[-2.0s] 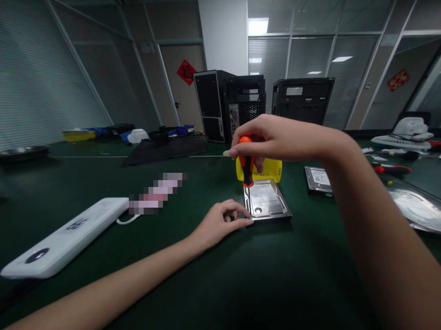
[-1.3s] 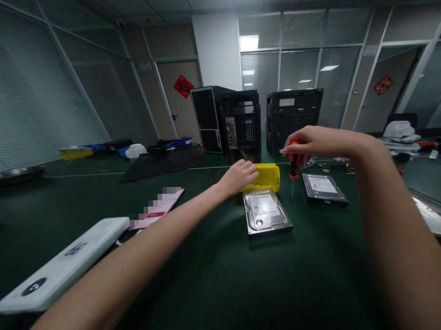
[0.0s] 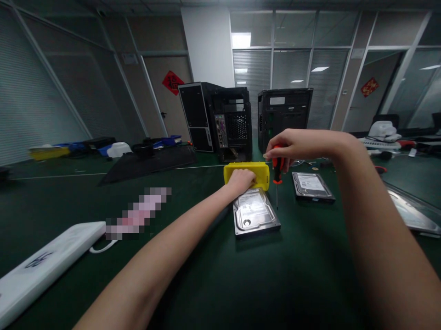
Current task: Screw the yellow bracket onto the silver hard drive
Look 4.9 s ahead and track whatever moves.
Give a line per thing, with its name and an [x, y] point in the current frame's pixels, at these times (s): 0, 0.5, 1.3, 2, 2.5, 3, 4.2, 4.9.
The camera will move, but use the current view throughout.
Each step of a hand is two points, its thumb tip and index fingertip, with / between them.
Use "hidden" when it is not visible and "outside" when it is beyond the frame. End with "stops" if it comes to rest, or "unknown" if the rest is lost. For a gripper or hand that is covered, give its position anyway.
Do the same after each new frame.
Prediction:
orange and black screwdriver: [277, 173] [278, 173] [275, 178] [274, 179] [273, 180] [271, 182] stops
tiny metal screw: hidden hidden [239, 231] [238, 252] [235, 245] [243, 249] hidden hidden
left hand: [255, 182]/[255, 181] [245, 186]/[244, 186] [238, 231]/[239, 231] [241, 258]/[243, 248] [227, 247]/[235, 241] [241, 250]/[240, 249] [244, 245]/[250, 244] [241, 246]/[244, 242]
right hand: [267, 160]/[270, 166] [267, 160]/[268, 165] [264, 164]/[266, 168] [264, 165]/[265, 168] [264, 166]/[266, 169] [263, 167]/[262, 170] stops

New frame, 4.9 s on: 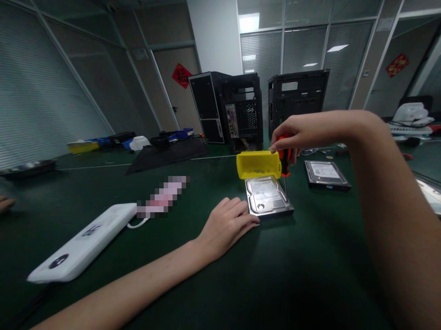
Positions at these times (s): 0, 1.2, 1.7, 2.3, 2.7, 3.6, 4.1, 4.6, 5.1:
orange and black screwdriver: [285, 166] [285, 165] [284, 168] [278, 170] [275, 170] [256, 175] [251, 176] stops
left hand: [254, 224]/[256, 221] [242, 214]/[247, 211] [245, 214]/[250, 212] [247, 215]/[250, 212] [254, 214]/[245, 219] [250, 209]/[246, 223] [251, 212]/[247, 224] stops
right hand: [275, 152]/[276, 156] [277, 152]/[276, 156] [273, 153]/[274, 157] [269, 155]/[269, 159] [266, 156]/[266, 158] [247, 161]/[244, 163] [244, 165]/[239, 167] stops

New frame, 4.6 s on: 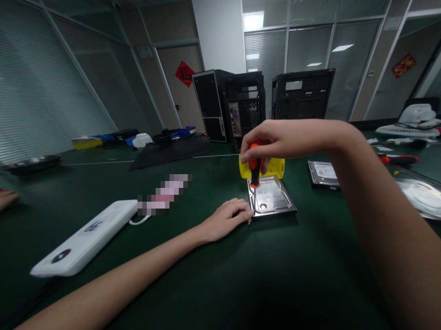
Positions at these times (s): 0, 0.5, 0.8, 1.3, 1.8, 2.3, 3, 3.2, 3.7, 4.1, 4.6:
right hand: [249, 163]/[245, 168] [248, 163]/[245, 168] [249, 163]/[245, 167] [249, 163]/[245, 168] [249, 163]/[245, 168] [248, 165]/[244, 168] [247, 161]/[242, 165] [248, 164]/[243, 168] [248, 164]/[246, 168] [254, 171]/[243, 170] [250, 166]/[239, 164]

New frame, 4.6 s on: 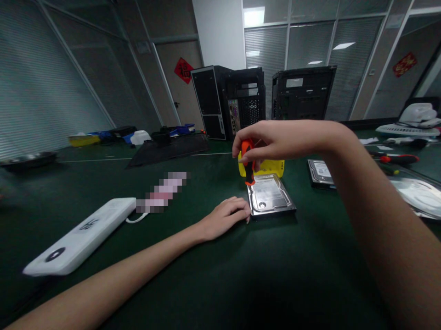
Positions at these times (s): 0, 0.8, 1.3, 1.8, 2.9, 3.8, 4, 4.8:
left hand: [251, 210]/[249, 222] [250, 210]/[247, 217] [257, 219]/[252, 213] stops

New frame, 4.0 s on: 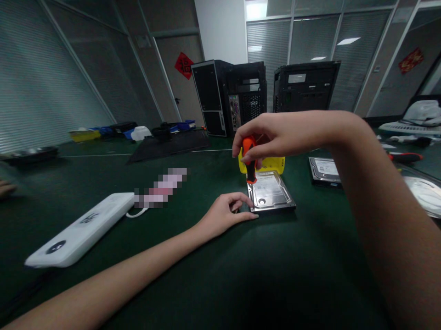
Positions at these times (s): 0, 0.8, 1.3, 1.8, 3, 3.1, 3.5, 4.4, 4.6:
right hand: [252, 165]/[239, 164] [252, 164]/[238, 163] [251, 164]/[238, 163] [241, 160]/[233, 161] [237, 161]/[237, 162] [239, 162]/[240, 162] [246, 168]/[240, 165] [246, 167]/[233, 160] [240, 171]/[233, 167]

